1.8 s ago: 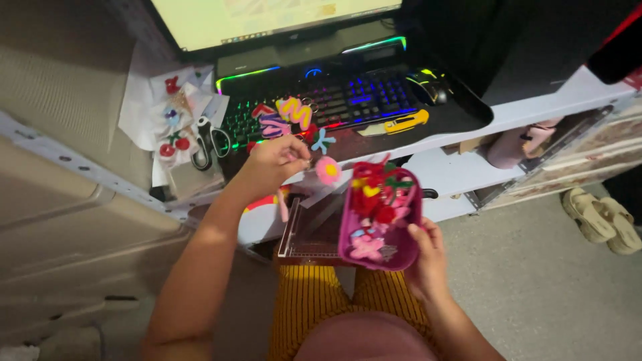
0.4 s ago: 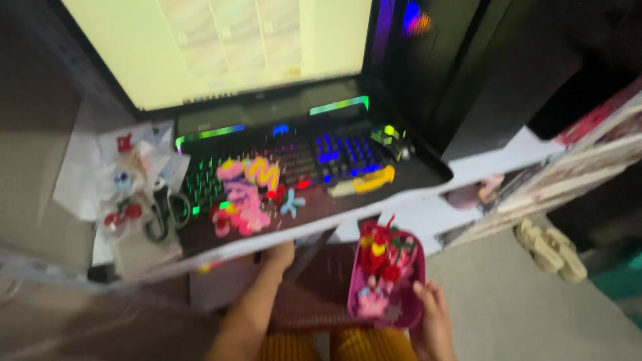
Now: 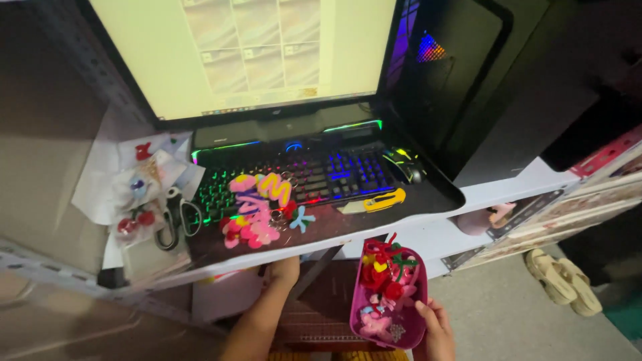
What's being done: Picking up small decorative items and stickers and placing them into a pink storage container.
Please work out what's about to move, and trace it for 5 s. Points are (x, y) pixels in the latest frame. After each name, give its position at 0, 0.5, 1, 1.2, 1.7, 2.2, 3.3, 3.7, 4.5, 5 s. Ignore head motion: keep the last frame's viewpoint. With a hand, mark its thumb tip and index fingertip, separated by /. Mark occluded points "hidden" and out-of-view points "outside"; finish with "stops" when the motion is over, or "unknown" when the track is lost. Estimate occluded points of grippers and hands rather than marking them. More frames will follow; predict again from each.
pink plastic container: (388, 294) (358, 304) (354, 312) (349, 312) (345, 313) (343, 314) (344, 321) (345, 323) (344, 316) (346, 313)
light blue and pink keychain: hidden (261, 253) (236, 195) stops
red cherry keychain with green stem: (397, 275) (397, 275) (397, 275) (397, 275) (397, 275) (397, 275) (346, 296) (352, 305) (382, 332) (382, 303)
red and yellow heart keychain: (380, 267) (380, 267) (380, 267) (380, 267) (380, 267) (380, 267) hidden hidden hidden (350, 340)
red pipe-cleaner bow: (379, 250) (379, 250) (379, 250) (379, 250) (379, 250) (379, 250) (343, 269) (331, 275) (347, 285) (358, 295)
left hand: (305, 259)/(305, 252) (252, 270)/(258, 266) (275, 257)/(272, 248) (329, 354)/(340, 344) (343, 348)/(340, 333) (342, 352)/(342, 340) (344, 310)/(356, 283) (330, 302)/(340, 264) outside/(358, 342) (351, 341)/(343, 326)
right hand: (418, 301)/(424, 302) (387, 308)/(392, 304) (386, 321)/(389, 307) (384, 324)/(387, 306) (382, 326)/(386, 306) (378, 325)/(382, 306) (379, 322)/(380, 309) (379, 324)/(379, 311) (377, 321)/(381, 307) (382, 316)/(382, 307)

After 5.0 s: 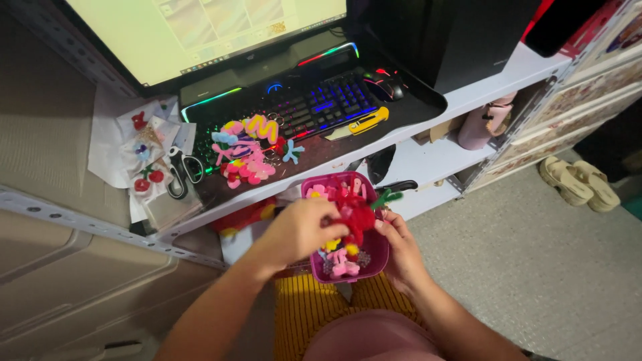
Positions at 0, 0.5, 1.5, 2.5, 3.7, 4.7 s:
pink plastic container: (345, 228) (344, 231) (339, 234) (344, 232) (340, 238) (338, 246)
red cherry keychain with green stem: (371, 209) (369, 221) (369, 221) (369, 221) (368, 225) (355, 282)
red and yellow heart keychain: (352, 249) (354, 252) (337, 221) hidden (216, 183) (216, 183)
red pipe-cleaner bow: (350, 208) (335, 204) (341, 207) stops
light pink lily keychain with leaves: (348, 220) (348, 220) (348, 220) (348, 220) hidden (349, 235)
left hand: (346, 242)/(339, 233) (320, 214)/(318, 211) (332, 234)/(332, 232) (220, 174)/(208, 168) (366, 232)/(358, 225) (326, 244)/(338, 222)
right hand: (377, 224)/(377, 218) (375, 225)/(374, 220) (370, 224)/(370, 219) (375, 227)/(376, 219) (371, 233)/(375, 221) (371, 239)/(372, 226)

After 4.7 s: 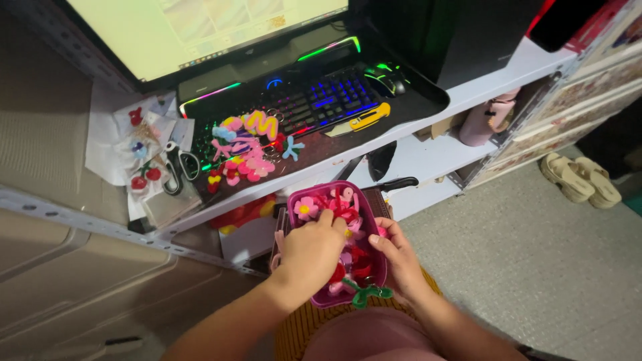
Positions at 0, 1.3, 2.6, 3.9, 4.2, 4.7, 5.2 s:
light pink lily keychain with leaves: (349, 234) (319, 205) (218, 127) (204, 138) stops
yellow flower keychain: (325, 249) (325, 249) (325, 249) (324, 229) hidden hidden hidden
left hand: (326, 243)/(337, 221) (312, 203)/(316, 207) (206, 120)/(208, 116) (319, 224)/(328, 221) (322, 254)/(325, 252) (329, 252)/(335, 257) (348, 247)/(352, 239)

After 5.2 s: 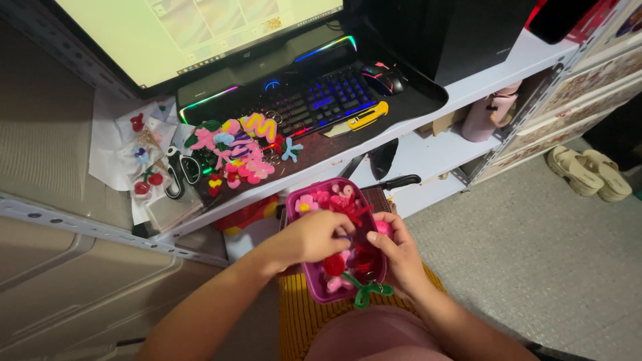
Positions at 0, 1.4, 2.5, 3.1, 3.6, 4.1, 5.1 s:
pink daisy keychain: (306, 206) (306, 206) hidden (261, 129) (253, 108) stops
hot pink lily keychain with leaves: hidden (336, 222) (336, 222) (336, 222) (336, 222) (348, 220) (264, 89)
left hand: (348, 245)/(353, 236) (226, 127)/(230, 145) (291, 207)/(302, 205) (270, 136)/(271, 133) (344, 203)/(332, 188) (334, 192)/(343, 193) (252, 66)/(253, 60)
right hand: (369, 234)/(372, 220) (368, 234)/(369, 224) (373, 231)/(374, 221) (374, 230)/(375, 221) (375, 227)/(376, 218) stops

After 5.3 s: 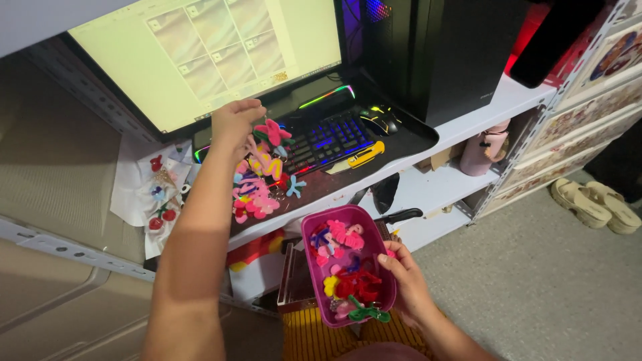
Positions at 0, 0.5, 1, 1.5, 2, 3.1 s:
hot pink lily keychain with leaves: (273, 133) (282, 131) (299, 131) (295, 139) stops
small light blue charm: (281, 151) (291, 147) (296, 147) (281, 126) (343, 255) (339, 275)
bright pink fuzzy keychain: (347, 236) (347, 236) (347, 236) (347, 236) (347, 236) (332, 237)
left hand: (262, 109)/(260, 106) (270, 110)/(270, 104) (290, 152)/(301, 137) (283, 127)/(284, 128) (340, 257)/(343, 248) (331, 233)/(330, 230)

